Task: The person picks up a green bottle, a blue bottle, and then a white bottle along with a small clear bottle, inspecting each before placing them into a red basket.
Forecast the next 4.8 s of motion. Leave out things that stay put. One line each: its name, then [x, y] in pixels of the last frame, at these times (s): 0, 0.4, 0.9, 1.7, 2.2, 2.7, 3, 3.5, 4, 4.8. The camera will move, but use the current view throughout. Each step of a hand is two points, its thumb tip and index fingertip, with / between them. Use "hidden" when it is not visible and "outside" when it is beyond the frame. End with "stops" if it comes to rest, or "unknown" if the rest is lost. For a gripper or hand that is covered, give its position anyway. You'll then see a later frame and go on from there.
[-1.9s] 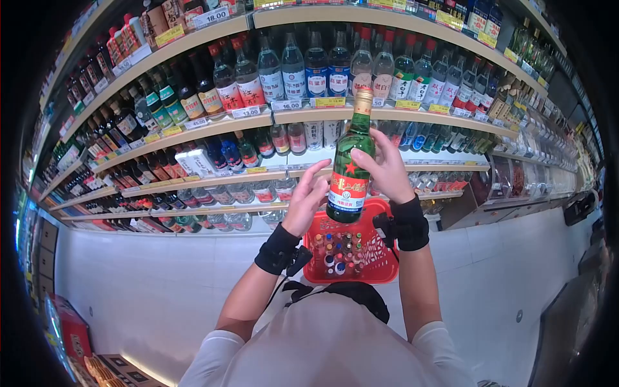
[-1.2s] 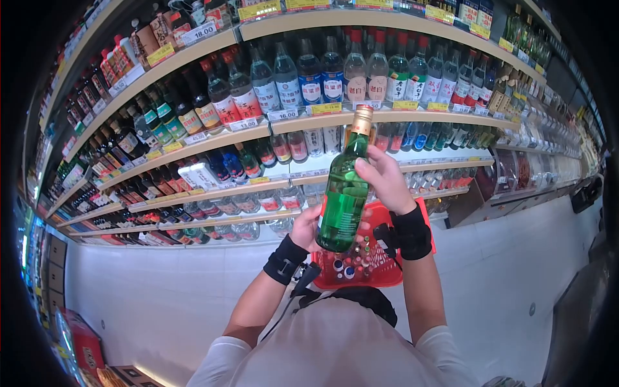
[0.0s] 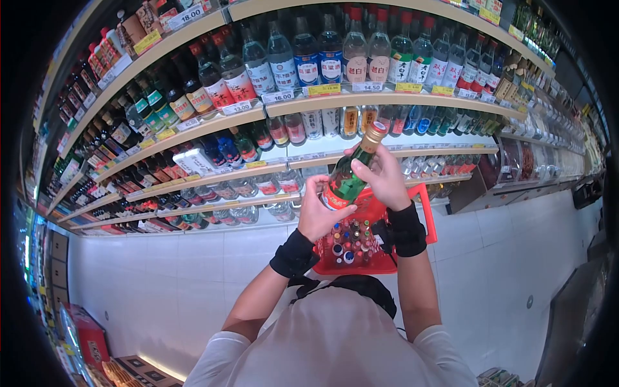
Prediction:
green glass bottle with gold cap and red label: [350, 174] [352, 183] [347, 197] [310, 227] [323, 238] [324, 243] [324, 244] [323, 239] stops
left hand: [352, 208]/[329, 178] [355, 217]/[345, 178] [350, 234]/[338, 203] [303, 251]/[305, 224] [261, 240]/[255, 240] [255, 252]/[247, 253] [263, 255]/[254, 256] [271, 254]/[262, 255] [276, 251]/[274, 254] [277, 252]/[275, 256]
right hand: [354, 163]/[356, 147] [355, 187]/[353, 162] [367, 167]/[362, 158] [323, 212]/[331, 209] [331, 238]/[341, 237] [330, 244]/[337, 245] [327, 246]/[335, 247] [325, 242]/[331, 243] [324, 238]/[329, 240] [325, 240]/[331, 237]

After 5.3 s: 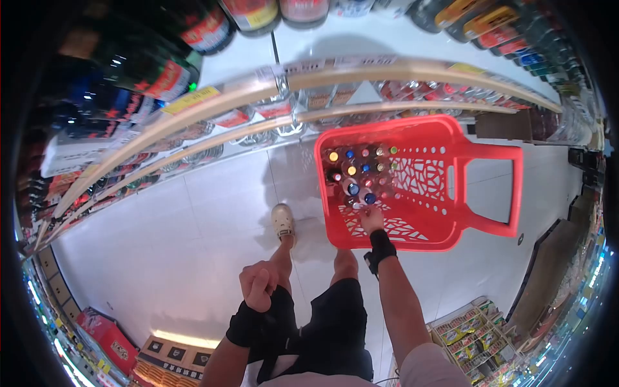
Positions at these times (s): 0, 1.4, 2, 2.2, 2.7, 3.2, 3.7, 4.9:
left hand: [263, 269]/[268, 286] [138, 376]/[156, 364] outside outside [158, 354]/[154, 356] [96, 299]/[93, 294] [96, 289]/[96, 286] [89, 287]/[91, 287]
right hand: [361, 209]/[362, 209] [431, 305]/[419, 317] [465, 283]/[451, 286] [444, 269]/[436, 269] [407, 267]/[411, 262] [241, 241]/[240, 230] [139, 209]/[153, 180] [119, 64]/[155, 34]

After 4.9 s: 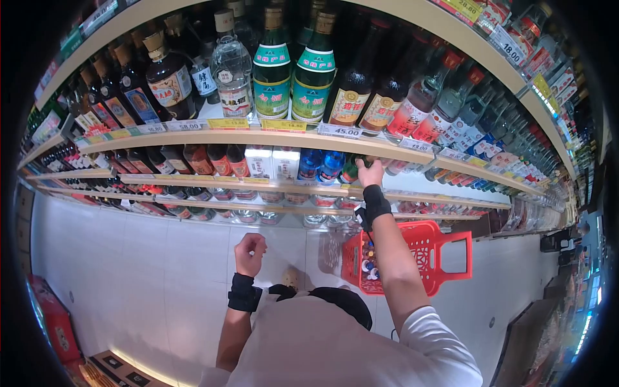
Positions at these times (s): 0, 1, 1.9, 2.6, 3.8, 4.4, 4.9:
green glass bottle with gold cap and red label: [352, 168] [411, 220] [452, 264] [467, 264] [485, 258] [481, 258] [482, 263]
left hand: [262, 240]/[262, 241] [313, 243]/[311, 248] [446, 284]/[445, 261] [461, 283]/[462, 271] [482, 287]/[478, 263] [482, 289]/[480, 270] [474, 284]/[474, 268]
right hand: [357, 160]/[368, 159] [436, 212]/[435, 214] [477, 245]/[473, 244] [490, 258]/[482, 244] [500, 259]/[492, 247] [496, 253]/[480, 245] [507, 252]/[500, 237]

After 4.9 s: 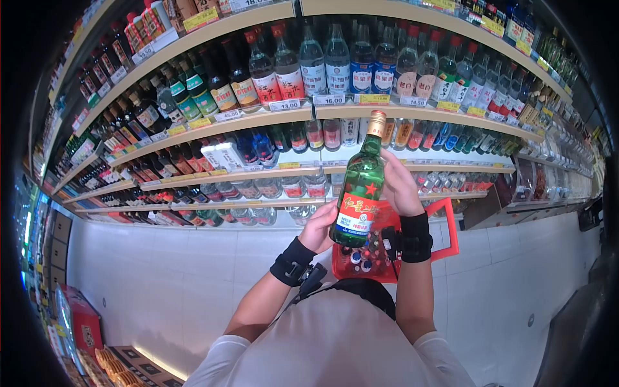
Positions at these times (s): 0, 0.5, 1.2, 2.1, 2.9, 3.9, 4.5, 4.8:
green glass bottle with gold cap and red label: [362, 188] [351, 191] [353, 187] [348, 191] [357, 186] [355, 187] [367, 195] [362, 196]
left hand: [333, 207]/[354, 197] [319, 201]/[353, 207] [333, 198]/[342, 182] [323, 192]/[363, 204] [348, 218]/[337, 182] [360, 219]/[337, 177] [336, 209]/[347, 196] [342, 223]/[346, 200]
right hand: [390, 162]/[375, 148] [375, 151]/[360, 145] [377, 148]/[373, 147] [368, 140]/[361, 139] [361, 156]/[366, 143] [355, 189]/[359, 166] [393, 157]/[388, 152] [389, 161]/[382, 153]

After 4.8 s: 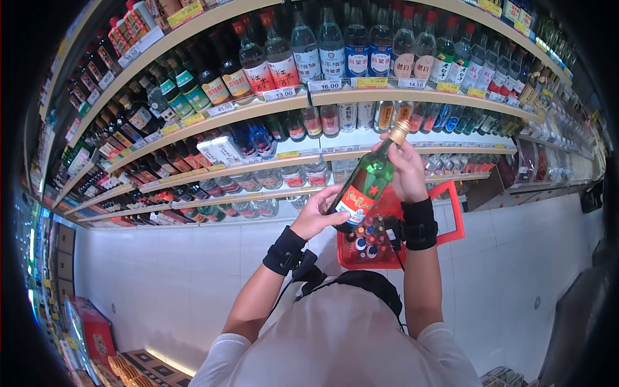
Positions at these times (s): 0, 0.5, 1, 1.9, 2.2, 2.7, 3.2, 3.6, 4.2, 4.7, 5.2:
green glass bottle with gold cap and red label: [366, 184] [337, 184] [317, 201] [346, 213] [361, 211] [362, 222] [354, 233] [351, 236] stops
left hand: [346, 213]/[349, 188] [308, 195]/[329, 190] [292, 211]/[310, 206] [323, 223]/[332, 215] [312, 214]/[315, 216] [309, 225]/[310, 231] [311, 238]/[312, 242] [311, 243]/[313, 247] [310, 246]/[312, 250] stops
right hand: [392, 145]/[384, 137] [372, 145]/[367, 144] [362, 170]/[356, 178] [375, 204]/[378, 207] [376, 213]/[382, 214] [370, 229]/[377, 229] [359, 241]/[365, 239] [353, 243]/[358, 241] [350, 242]/[354, 243] stops

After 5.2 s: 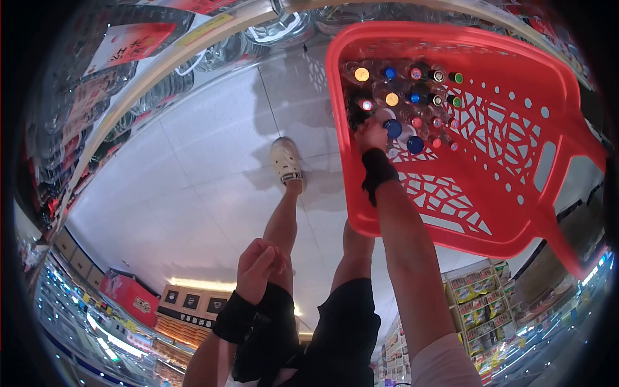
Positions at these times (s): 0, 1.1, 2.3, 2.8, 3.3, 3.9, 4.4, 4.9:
left hand: [269, 247]/[274, 253] [288, 327]/[288, 336] unknown
right hand: [359, 128]/[368, 122] [416, 166]/[417, 168] [524, 346]/[520, 339] [495, 386]/[492, 383] outside [499, 386]/outside outside outside

